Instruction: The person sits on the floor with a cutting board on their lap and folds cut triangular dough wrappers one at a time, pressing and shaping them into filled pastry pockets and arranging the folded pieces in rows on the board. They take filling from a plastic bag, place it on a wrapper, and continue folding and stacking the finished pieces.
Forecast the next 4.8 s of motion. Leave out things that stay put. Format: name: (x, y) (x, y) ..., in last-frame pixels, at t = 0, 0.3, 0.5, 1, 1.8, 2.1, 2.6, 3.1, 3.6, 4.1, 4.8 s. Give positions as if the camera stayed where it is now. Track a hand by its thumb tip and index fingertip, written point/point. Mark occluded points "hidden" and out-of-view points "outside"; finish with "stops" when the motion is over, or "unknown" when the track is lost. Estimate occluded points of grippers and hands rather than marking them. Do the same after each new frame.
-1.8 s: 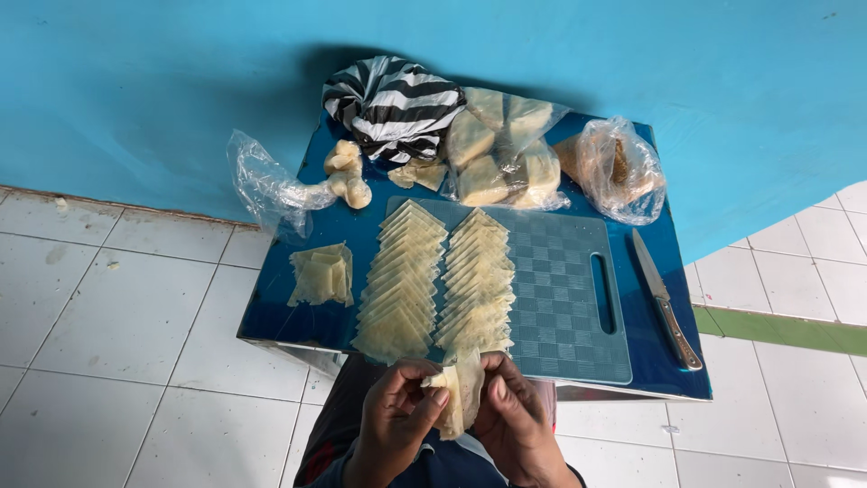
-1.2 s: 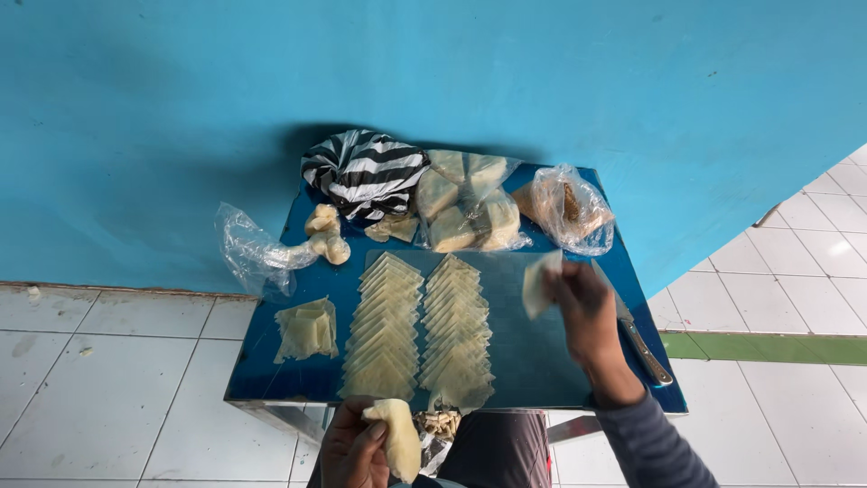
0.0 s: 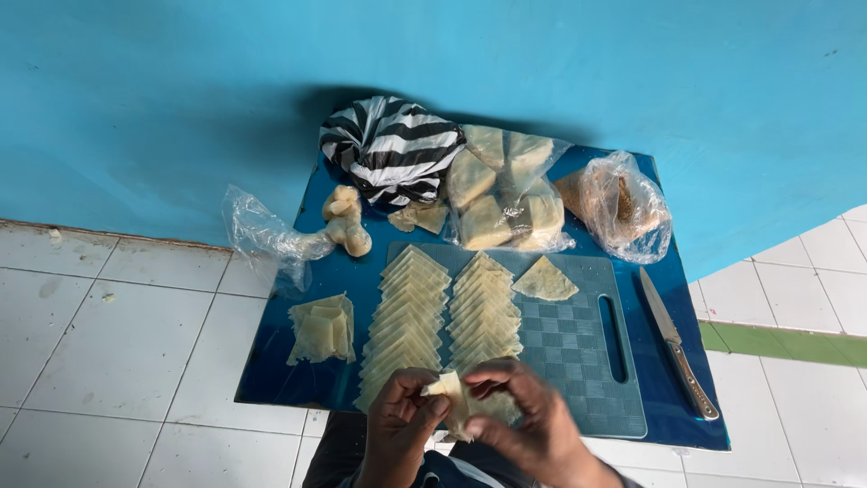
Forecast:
stack of triangular dough wrappers: (451, 401) (450, 402) (448, 415) (416, 417) (420, 411) (434, 404) (442, 408) (437, 415) (418, 415) (419, 410) (448, 405)
triangular dough wrapper: hidden hidden (468, 404) (582, 266) (548, 282) (545, 289) (545, 289) (545, 289) (545, 289) hidden hidden
triangular dough wrapper: hidden hidden hidden hidden hidden hidden hidden (462, 392) (581, 268) (545, 288) (547, 296)
left hand: (441, 401)/(438, 382) (442, 411)/(437, 397) (439, 416)/(434, 399) (397, 405)/(393, 389) (403, 400)/(398, 383) (413, 399)/(411, 380) (428, 411)/(427, 400) (412, 409)/(418, 400) (388, 404)/(395, 393) (389, 399)/(393, 388) (430, 407)/(435, 385)
right hand: (471, 426)/(473, 377) (462, 425)/(463, 393) (479, 404)/(468, 397) (595, 272)/(593, 267) (545, 304)/(539, 285) (508, 338)/(512, 312) (463, 416)/(460, 398) (485, 399)/(468, 380) (595, 273)/(592, 264) (554, 309)/(544, 284) (491, 407)/(492, 367)

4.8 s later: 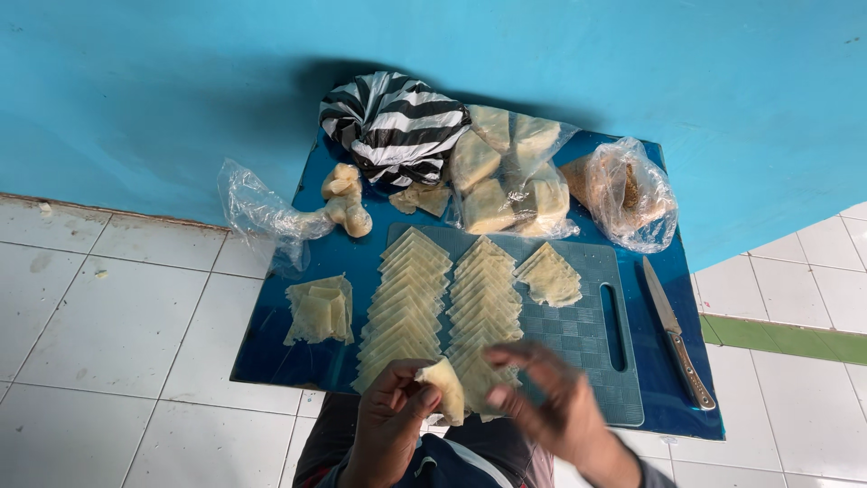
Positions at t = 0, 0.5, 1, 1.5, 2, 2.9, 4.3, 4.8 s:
stack of triangular dough wrappers: (446, 389) (449, 393) (441, 398) (445, 401) (439, 415) (411, 399) (418, 401) (427, 402)
triangular dough wrapper: hidden hidden hidden hidden (468, 383) (569, 269) (542, 281) (546, 285)
left hand: (428, 391)/(433, 369) (436, 406)/(435, 389) (436, 409)/(435, 384) (444, 420)/(441, 390) (420, 414)/(420, 396) (395, 397)/(391, 378) (407, 398)/(406, 383) (414, 401)/(413, 384)
right hand: (490, 391)/(492, 352) (450, 416)/(463, 382) (449, 440)/(458, 395) (470, 412)/(468, 398) (483, 386)/(474, 376) (573, 270)/(574, 266) (544, 309)/(538, 285) (623, 335)/(622, 318)

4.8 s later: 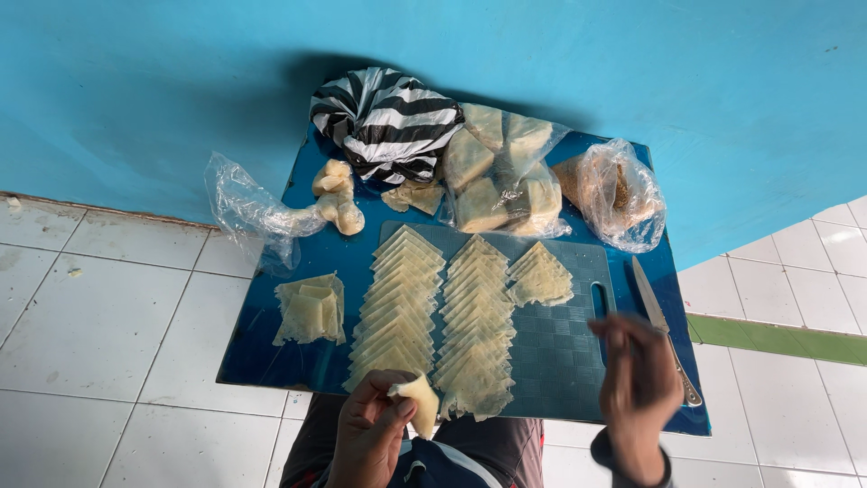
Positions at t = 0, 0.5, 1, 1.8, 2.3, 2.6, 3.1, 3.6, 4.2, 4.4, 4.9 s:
stack of triangular dough wrappers: (420, 403) (453, 392) (441, 404) (434, 411) (418, 402) (421, 400) (442, 399) (442, 410) stops
triangular dough wrapper: hidden hidden hidden (499, 381) (537, 288) (540, 289) (543, 299) stops
left hand: (408, 402)/(406, 385) (440, 413)/(446, 391) (450, 428)/(442, 399) (417, 414)/(418, 394) (403, 402)/(404, 384) (404, 400)/(405, 381) (434, 406)/(432, 379) (443, 419)/(432, 394) (431, 414)/(438, 404) (439, 429)/(439, 406) (439, 419)/(438, 407)
right hand: (617, 334)/(616, 318) (458, 427)/(477, 397) (463, 430)/(460, 420) (529, 371)/(522, 359) (548, 307)/(545, 294) (542, 320)/(536, 298) (492, 399)/(499, 359) (461, 420)/(458, 405) (451, 443)/(463, 404) (445, 437)/(460, 402) (458, 422)/(463, 405)

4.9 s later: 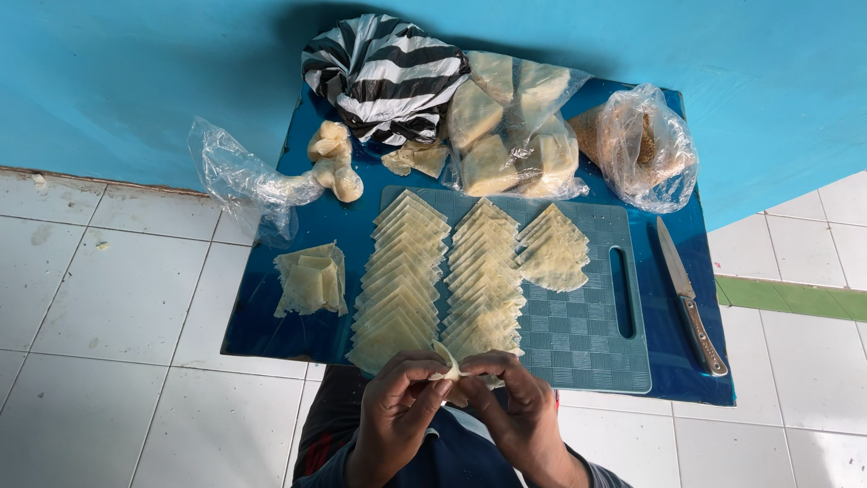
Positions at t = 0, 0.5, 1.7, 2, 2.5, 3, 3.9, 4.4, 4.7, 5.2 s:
stack of triangular dough wrappers: (450, 377) (441, 370) (426, 362) (453, 364) (443, 378) (432, 368) (438, 364) (484, 365) (506, 364) (555, 277)
triangular dough wrapper: hidden (511, 346) (555, 265) (555, 270) (555, 270) (555, 270) hidden hidden hidden hidden
triangular dough wrapper: hidden hidden hidden hidden (477, 363) (585, 245) (555, 283) (555, 283) (555, 283) hidden
left hand: (444, 385)/(444, 373) (412, 376)/(417, 362) (405, 364)/(411, 346) (433, 368)/(444, 353) (428, 376)/(435, 363) (400, 357)/(409, 348) (400, 362)/(421, 345) (420, 402)/(456, 366) (404, 378)/(422, 362) (380, 370)/(389, 361)
right hand: (464, 388)/(469, 371) (547, 342)/(539, 327) (549, 302)/(549, 274) (467, 405)/(483, 354) (498, 362)/(488, 350) (592, 267)/(588, 258) (511, 379)/(531, 344) (514, 358)/(498, 344) (537, 357)/(524, 337) (566, 289)/(566, 279)

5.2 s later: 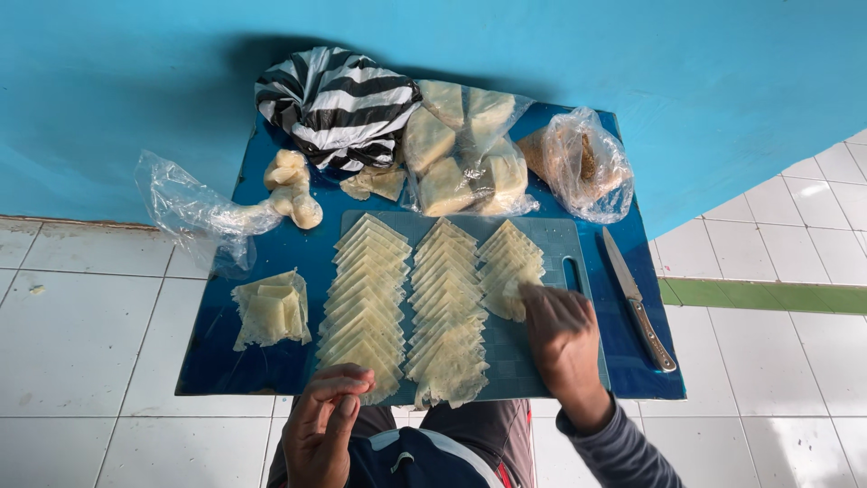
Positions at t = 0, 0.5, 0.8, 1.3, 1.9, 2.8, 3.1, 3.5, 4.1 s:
stack of triangular dough wrappers: (515, 289) (515, 293) (513, 292) (518, 310) stops
twisted clear plastic bag of pale paste: (272, 209) (272, 209) (272, 209) (285, 183) (259, 213) (300, 360) (310, 366) (311, 369) (308, 355)
left hand: (351, 395)/(360, 385) (343, 393)/(351, 385) (332, 376)/(336, 358) (332, 191)/(269, 146) (279, 204)/(265, 161) (366, 388)/(339, 341) (363, 394)/(343, 352) (362, 390)/(343, 363) (353, 371)/(335, 349)
right hand: (526, 299)/(525, 289) (516, 324)/(511, 302) (502, 326)/(508, 304) (521, 320)/(532, 298) (554, 317)/(558, 311) (401, 383)/(386, 337) (407, 384)/(385, 345) (408, 378)/(383, 347) (414, 374)/(390, 349)

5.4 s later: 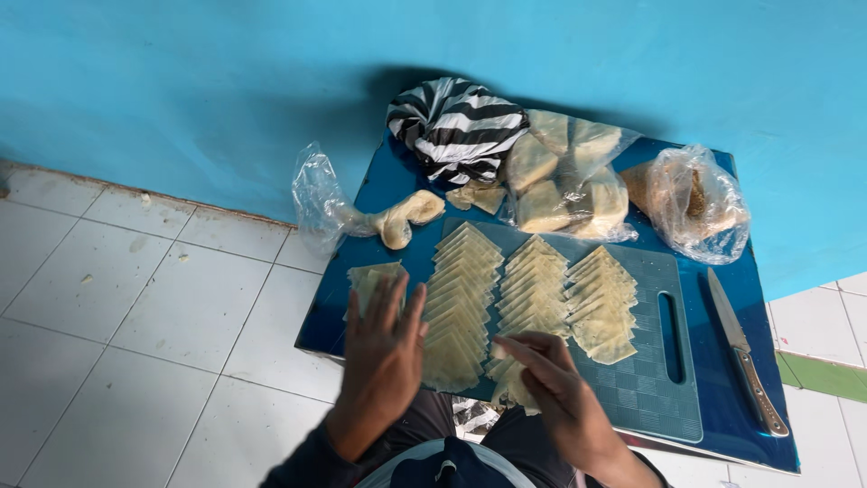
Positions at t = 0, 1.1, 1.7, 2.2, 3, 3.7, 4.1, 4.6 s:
left hand: (426, 328)/(420, 286) (452, 340)/(443, 294) (457, 344)/(445, 298) (455, 340)/(445, 298) (449, 292)/(445, 252) (456, 280)/(458, 243) stops
right hand: (525, 380)/(500, 344) (530, 337)/(478, 312) (501, 363)/(460, 339) (509, 307)/(461, 290) (512, 291)/(464, 270) (522, 273)/(485, 250) (513, 294)/(479, 256) (540, 263)/(491, 243)

